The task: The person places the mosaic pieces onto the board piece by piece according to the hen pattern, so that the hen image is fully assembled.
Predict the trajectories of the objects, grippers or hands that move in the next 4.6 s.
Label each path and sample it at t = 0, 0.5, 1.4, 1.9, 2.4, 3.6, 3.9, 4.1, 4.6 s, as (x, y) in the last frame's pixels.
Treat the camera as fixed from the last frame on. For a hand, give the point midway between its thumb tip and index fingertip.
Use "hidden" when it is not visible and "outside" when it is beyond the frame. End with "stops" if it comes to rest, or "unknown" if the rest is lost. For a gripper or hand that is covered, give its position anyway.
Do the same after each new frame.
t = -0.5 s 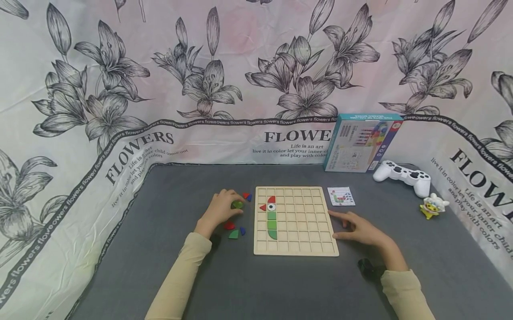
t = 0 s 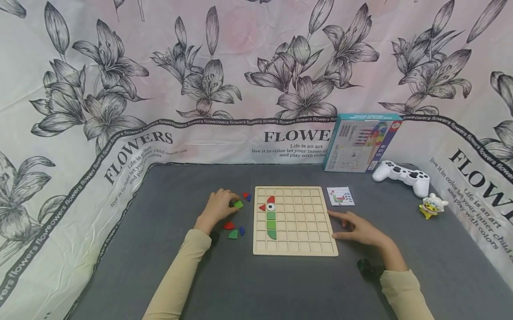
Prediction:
light green square mosaic piece: (239, 204) (247, 208) (273, 227) (281, 235) stops
left hand: (244, 205) (252, 208) (279, 227) (287, 235) (285, 234) (243, 235) (242, 235) (242, 236) (248, 232)

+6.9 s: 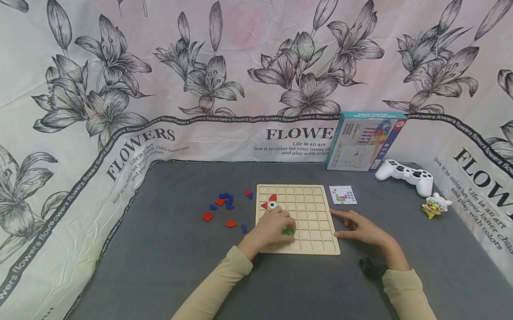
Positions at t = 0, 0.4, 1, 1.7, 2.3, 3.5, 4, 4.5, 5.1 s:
red quarter-circle mosaic piece: (220, 202) (220, 202) (220, 202) (220, 202) hidden (222, 205) (222, 206) (225, 206) (242, 209)
left hand: (298, 235) (300, 234) (295, 230) (260, 220) (234, 207) (228, 205) (226, 207) (230, 207) (246, 209)

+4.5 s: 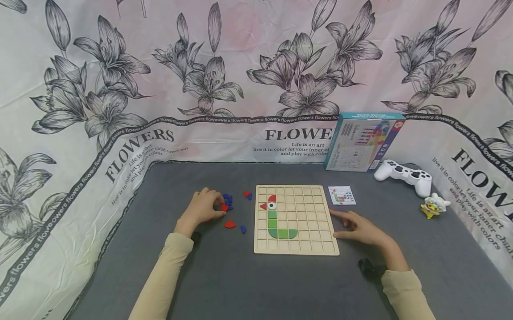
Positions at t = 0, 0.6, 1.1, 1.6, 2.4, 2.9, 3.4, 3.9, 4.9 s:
red quarter-circle mosaic piece: (224, 207) (241, 209) (255, 213) (270, 220) (283, 223) stops
left hand: (229, 208) (245, 210) (260, 214) (273, 222) (284, 222) (286, 222) (275, 220) (247, 218) (212, 218)

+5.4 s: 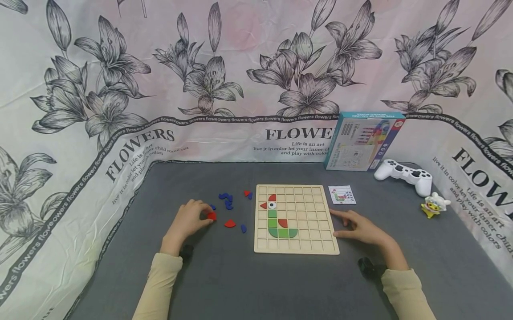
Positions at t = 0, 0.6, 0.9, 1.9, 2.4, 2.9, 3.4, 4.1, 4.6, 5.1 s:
red square mosaic piece: (212, 216) (236, 216) (247, 217) (284, 220) (292, 222) stops
left hand: (218, 217) (241, 217) (253, 219) (289, 222) (297, 223) (298, 224) (298, 226) (272, 221) (245, 222) (236, 223)

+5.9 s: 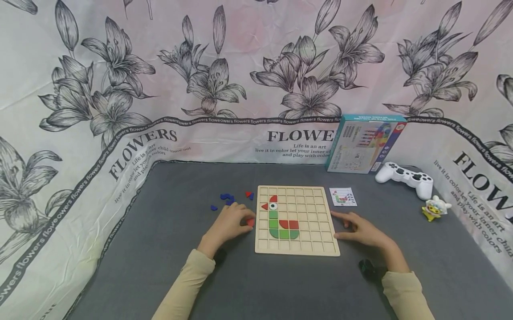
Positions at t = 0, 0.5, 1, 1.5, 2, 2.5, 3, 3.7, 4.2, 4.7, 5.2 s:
red quarter-circle mosaic piece: (250, 222) (270, 225) (285, 222) (298, 223) (305, 224) stops
left hand: (259, 222) (278, 226) (292, 225) (305, 224) (312, 224) (309, 225) (309, 225) (281, 210) (260, 198) (255, 195) (253, 194)

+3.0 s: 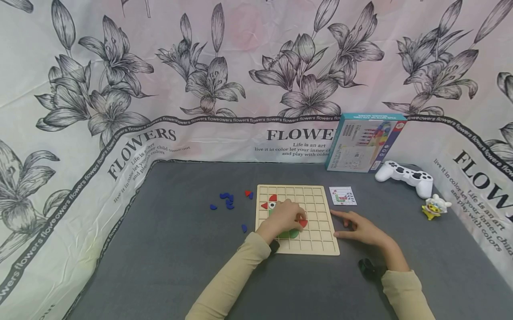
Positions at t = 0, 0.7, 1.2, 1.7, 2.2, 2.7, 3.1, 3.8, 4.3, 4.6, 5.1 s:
small red triangle mosaic piece: (248, 193) (248, 193) (248, 193) (248, 193) (247, 193) (249, 199) (257, 209) (273, 230) (280, 242) (283, 246) (285, 246)
left hand: (308, 224) (280, 209) (259, 198) (255, 194) (252, 193) (255, 199) (263, 211) (279, 230) (286, 242) (288, 246) (289, 246)

